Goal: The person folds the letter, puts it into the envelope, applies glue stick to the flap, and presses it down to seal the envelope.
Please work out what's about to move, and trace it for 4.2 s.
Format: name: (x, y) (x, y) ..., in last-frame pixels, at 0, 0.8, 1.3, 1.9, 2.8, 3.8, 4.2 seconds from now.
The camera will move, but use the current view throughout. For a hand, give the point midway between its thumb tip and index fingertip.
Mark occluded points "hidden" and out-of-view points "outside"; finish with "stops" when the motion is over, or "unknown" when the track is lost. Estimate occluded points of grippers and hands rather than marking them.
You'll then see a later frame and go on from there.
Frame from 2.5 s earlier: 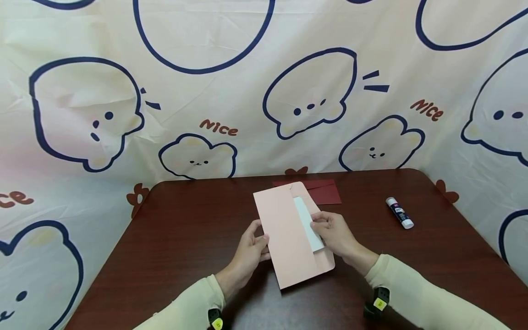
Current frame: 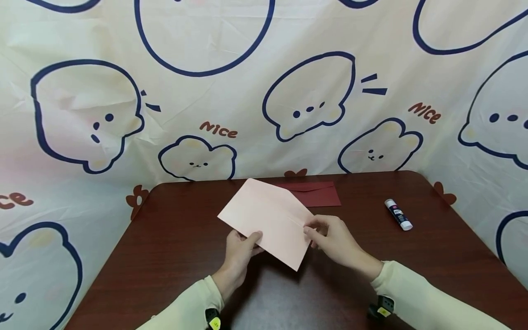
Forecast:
pale pink envelope: (269, 223) (270, 225) (284, 233) (289, 245) stops
left hand: (254, 230) (251, 231) (242, 237) (244, 253) (244, 255) (254, 245) (267, 242)
right hand: (298, 231) (305, 230) (316, 229) (318, 242) (318, 244) (319, 238) (331, 230)

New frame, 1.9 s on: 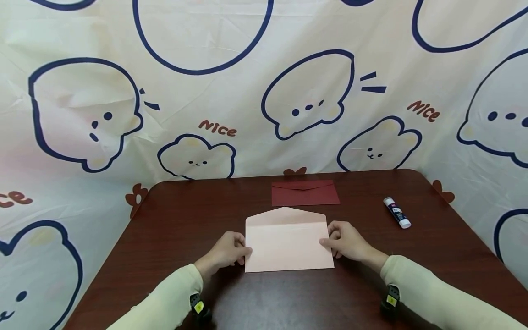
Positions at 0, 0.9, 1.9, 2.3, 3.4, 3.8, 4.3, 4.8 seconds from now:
glue stick: (397, 213) (397, 213) (397, 213) (397, 213) (393, 205) (395, 210) (391, 211) (381, 209)
translucent glue stick cap: (388, 201) (388, 201) (388, 201) (388, 201) (387, 202) (389, 202) (384, 203) (372, 200)
left hand: (244, 251) (244, 253) (253, 243) (266, 240) (289, 258) (293, 264) (295, 261) (298, 253)
right hand: (317, 240) (317, 242) (318, 236) (330, 228) (385, 207) (389, 211) (389, 215) (377, 212)

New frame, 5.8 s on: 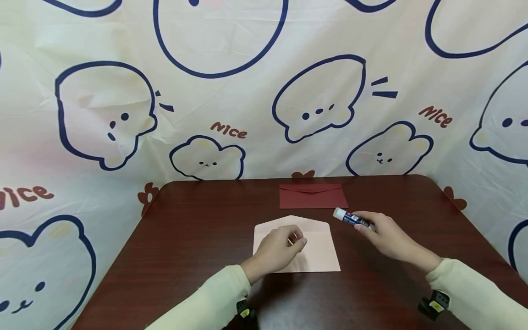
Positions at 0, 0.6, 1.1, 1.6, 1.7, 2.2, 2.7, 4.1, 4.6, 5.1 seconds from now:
glue stick: (354, 220) (336, 233) (325, 239) (321, 243) (321, 242) (321, 242) (320, 244) (325, 235) (330, 234) (331, 234)
translucent glue stick cap: (339, 214) (319, 227) (307, 235) (304, 241) (305, 241) hidden hidden (292, 228) (267, 218) (246, 218)
left hand: (299, 242) (297, 227) (309, 237) (308, 243) (308, 243) (310, 242) (309, 247) (293, 231) (268, 219) (246, 220)
right hand: (348, 221) (328, 233) (318, 241) (316, 247) (316, 246) (312, 245) (309, 249) (321, 239) (324, 237) (327, 237)

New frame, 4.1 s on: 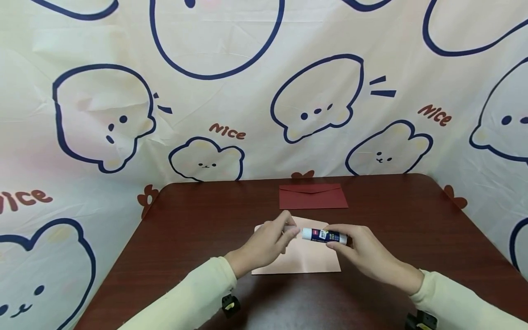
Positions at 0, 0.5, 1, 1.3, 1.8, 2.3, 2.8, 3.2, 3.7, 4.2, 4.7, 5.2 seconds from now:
glue stick: (324, 236) (328, 235) (330, 234) (330, 234) (330, 235) (332, 235) (331, 233) (328, 232) (323, 231) (315, 230) (310, 231) (306, 227)
translucent glue stick cap: (290, 229) (266, 219) (245, 220) (233, 223) (225, 231) stops
left hand: (293, 232) (267, 219) (245, 221) (232, 224) (225, 233) (226, 232) (233, 214) (257, 220) (280, 230) (300, 229) (301, 228) (296, 223)
right hand: (320, 239) (324, 238) (326, 237) (327, 237) (326, 237) (328, 238) (326, 236) (323, 235) (317, 234) (307, 234) (304, 234) (310, 234)

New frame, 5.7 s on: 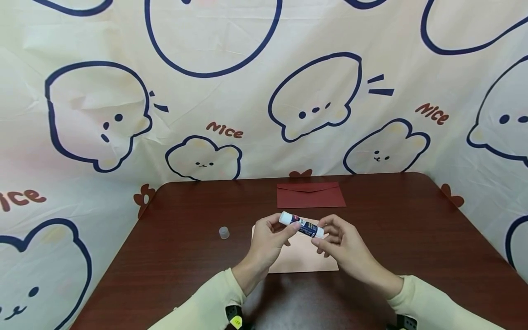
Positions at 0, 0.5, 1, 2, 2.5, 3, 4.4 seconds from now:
glue stick: (303, 226) (302, 227) (302, 227) (306, 230) (312, 226) (320, 224) (314, 224)
left hand: (294, 222) (294, 222) (295, 222) (299, 229) (294, 228) (276, 239) (259, 265)
right hand: (308, 233) (308, 235) (308, 238) (306, 234) (311, 228) (318, 226) (311, 223)

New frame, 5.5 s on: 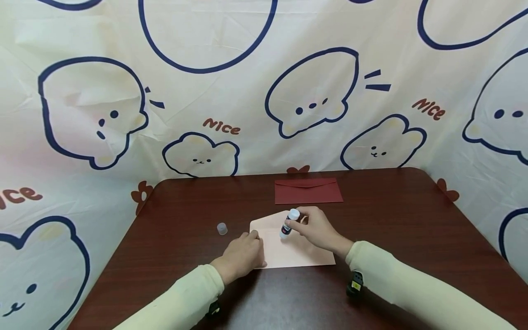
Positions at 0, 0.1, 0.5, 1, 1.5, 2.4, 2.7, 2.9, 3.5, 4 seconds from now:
glue stick: (289, 225) (284, 224) (274, 226) (270, 228) (273, 227) (295, 226) (304, 225) (308, 225) (304, 224) (277, 224)
right hand: (281, 223) (277, 222) (268, 224) (264, 228) (267, 228) (288, 227) (297, 226) (301, 227) (296, 224) (269, 225)

